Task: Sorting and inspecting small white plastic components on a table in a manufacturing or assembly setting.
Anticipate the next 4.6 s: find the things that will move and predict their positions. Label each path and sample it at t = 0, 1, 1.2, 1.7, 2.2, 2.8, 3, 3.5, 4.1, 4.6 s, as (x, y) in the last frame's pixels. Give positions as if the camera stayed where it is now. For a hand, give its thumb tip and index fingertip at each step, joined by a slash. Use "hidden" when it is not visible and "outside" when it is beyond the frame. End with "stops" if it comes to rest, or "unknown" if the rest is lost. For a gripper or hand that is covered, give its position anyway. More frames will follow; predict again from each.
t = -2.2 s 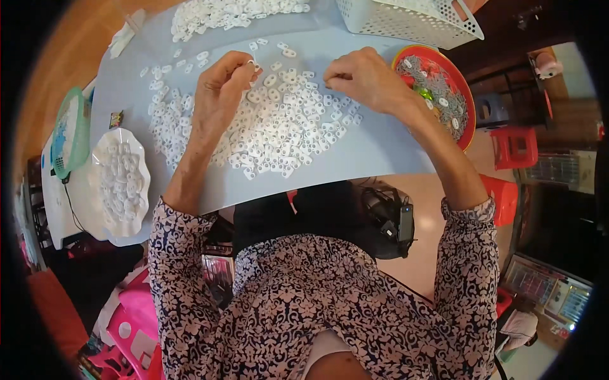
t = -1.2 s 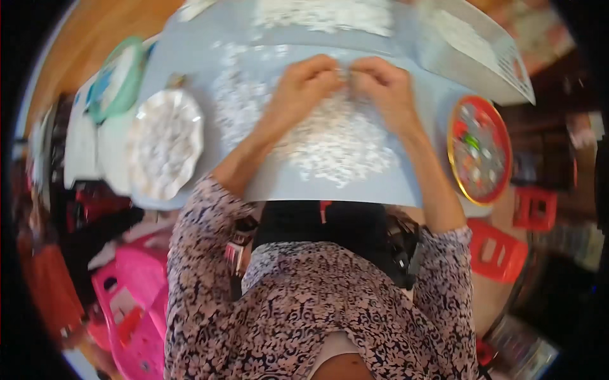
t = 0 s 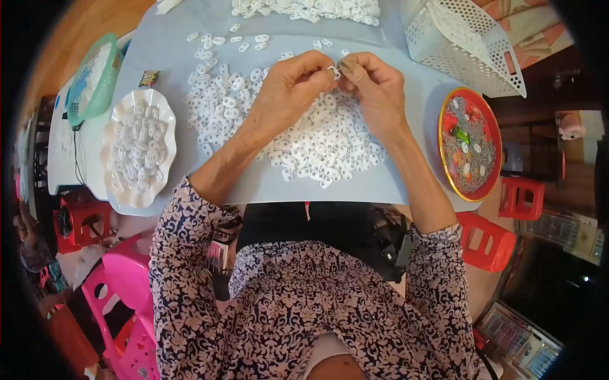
small white oval plastic piece: (334, 71) (333, 72) (336, 70) (333, 71) (331, 63) (358, 57) (351, 59) (354, 59) (345, 61) (337, 69)
small white oval plastic piece: hidden hidden hidden hidden hidden hidden hidden (290, 62) (303, 64) (327, 55)
left hand: (330, 76)/(332, 80) (329, 77)/(332, 80) (333, 76)/(335, 78) (329, 77)/(331, 80) (331, 71)/(335, 76) (281, 43)/(282, 41) (299, 62)/(301, 59) (287, 50)/(283, 51) (300, 69)/(298, 64) (319, 53)/(326, 57)
right hand: (346, 66)/(340, 67) (346, 65)/(339, 70) (344, 65)/(340, 71) (346, 63)/(340, 67) (342, 65)/(338, 69) (360, 58)/(356, 58) (357, 61)/(353, 60) (357, 61)/(352, 61) (351, 63)/(347, 62) (345, 71)/(341, 60)

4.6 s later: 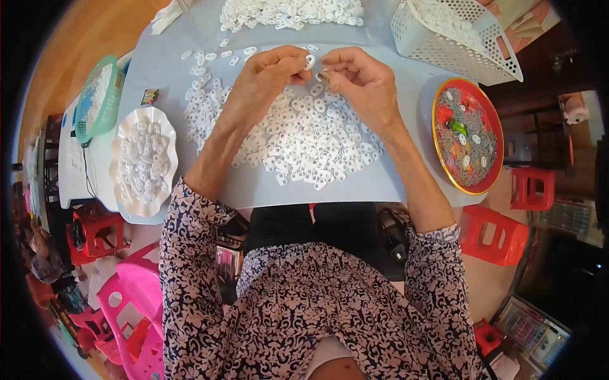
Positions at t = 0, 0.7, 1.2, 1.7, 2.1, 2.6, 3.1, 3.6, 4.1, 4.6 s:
small white oval plastic piece: (310, 62) (322, 65) (319, 67) (321, 66) (321, 68) (323, 74) (324, 78) (312, 71) hidden hidden
left hand: (302, 61)/(311, 63) (311, 63)/(316, 69) (307, 65)/(310, 85) (308, 65)/(310, 83) (309, 67)/(310, 82) (311, 71)/(309, 87) (312, 74)/(311, 94) (309, 76)/(308, 89) (256, 39)/(274, 48) (248, 38)/(269, 48)
right hand: (329, 74)/(325, 65) (330, 77)/(325, 60) (319, 82)/(319, 61) (320, 84)/(319, 61) (322, 78)/(319, 60) (318, 88)/(322, 68) (318, 84)/(323, 76) (326, 71)/(319, 70) (440, 15)/(443, 11) (315, 15)/(314, 9)

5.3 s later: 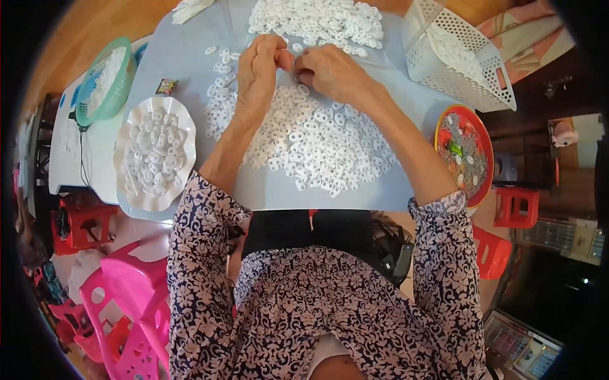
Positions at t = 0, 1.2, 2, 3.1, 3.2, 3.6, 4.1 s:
left hand: (268, 41)/(284, 50) (319, 75)/(320, 84) (313, 79)/(318, 82) (336, 94)/(340, 100) stops
right hand: (306, 75)/(300, 73) (331, 72)/(329, 74) (445, 126)/(445, 123) (358, 94)/(354, 84) (355, 89)/(352, 78) (349, 89)/(350, 76) (350, 91)/(351, 76)

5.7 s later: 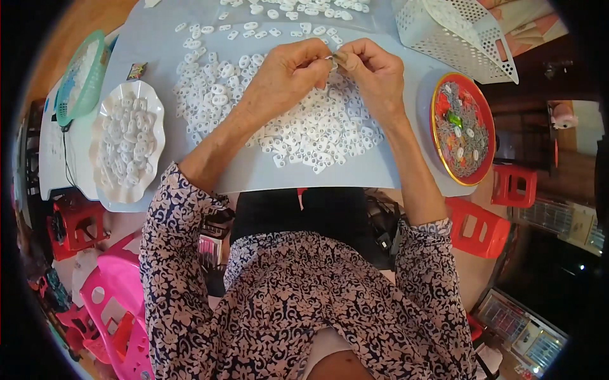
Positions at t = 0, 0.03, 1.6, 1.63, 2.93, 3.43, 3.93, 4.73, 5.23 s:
small white oval plastic piece: (331, 59) (331, 59) (332, 55) (332, 53) (361, 44) (354, 46) (349, 49) (343, 50) (338, 53)
left hand: (325, 63)/(324, 72) (326, 63)/(325, 73) (329, 59)/(331, 70) (329, 59)/(332, 69) (310, 31)/(306, 33) (319, 51)/(310, 49) (328, 48)/(334, 51) (325, 40)/(325, 62) (326, 39)/(328, 62)
right hand: (339, 55)/(336, 57) (339, 55)/(336, 57) (341, 52)/(335, 58) (340, 51)/(335, 57) (364, 46)/(358, 42) (359, 46)/(351, 44) (361, 47)/(348, 42) (351, 52)/(347, 39) (343, 61)/(344, 38)

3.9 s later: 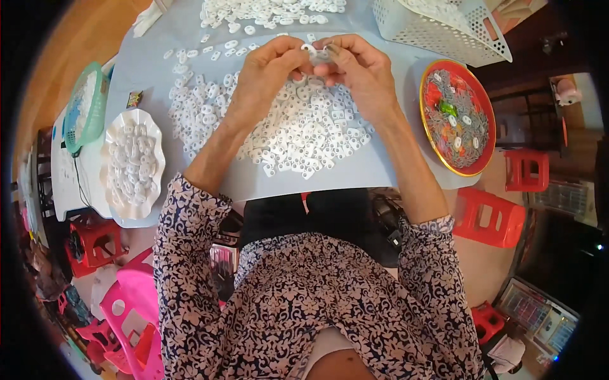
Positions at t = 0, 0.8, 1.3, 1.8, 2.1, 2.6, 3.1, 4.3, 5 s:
small white oval plastic piece: (324, 53) (318, 55) (314, 59) (313, 59) (313, 59) (314, 61) (313, 62) (314, 58) (316, 53)
left hand: (304, 55)/(311, 58) (298, 49)/(303, 70) (299, 48)/(306, 69) (299, 49)/(302, 66) (300, 48)/(304, 68) (299, 49)/(301, 68) (293, 47)/(299, 73) (300, 51)/(296, 71) (302, 53)/(299, 70)
right hand: (334, 49)/(323, 46) (326, 56)/(321, 43) (320, 65)/(318, 43) (321, 66)/(317, 44) (322, 66)/(317, 44) (320, 67)/(315, 46) (319, 67)/(314, 47) (320, 65)/(316, 46) (321, 61)/(319, 43)

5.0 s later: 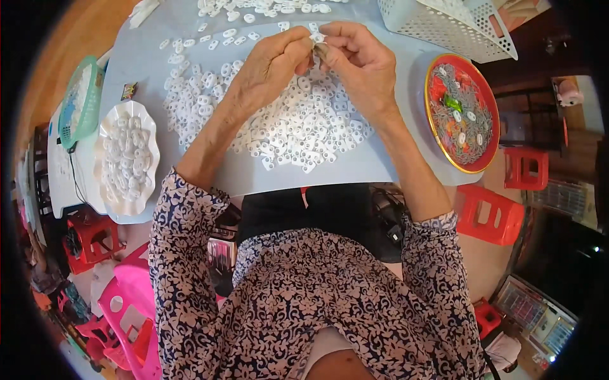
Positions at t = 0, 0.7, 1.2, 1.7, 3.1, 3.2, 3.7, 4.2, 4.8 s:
small white oval plastic piece: (319, 42) (315, 50) (315, 51) (316, 56) (318, 56) (320, 57) (319, 53) stops
small white oval plastic piece: (318, 37) (315, 46) (315, 48) (316, 49) (318, 54) (320, 54) (319, 50) stops
right hand: (325, 50)/(322, 32) (313, 62)/(312, 40) (317, 59)/(313, 41) (312, 64)/(311, 45) (312, 64)/(315, 51) (314, 63)/(318, 51) (311, 63)/(318, 49) (317, 53)/(313, 48) (327, 45)/(317, 42)

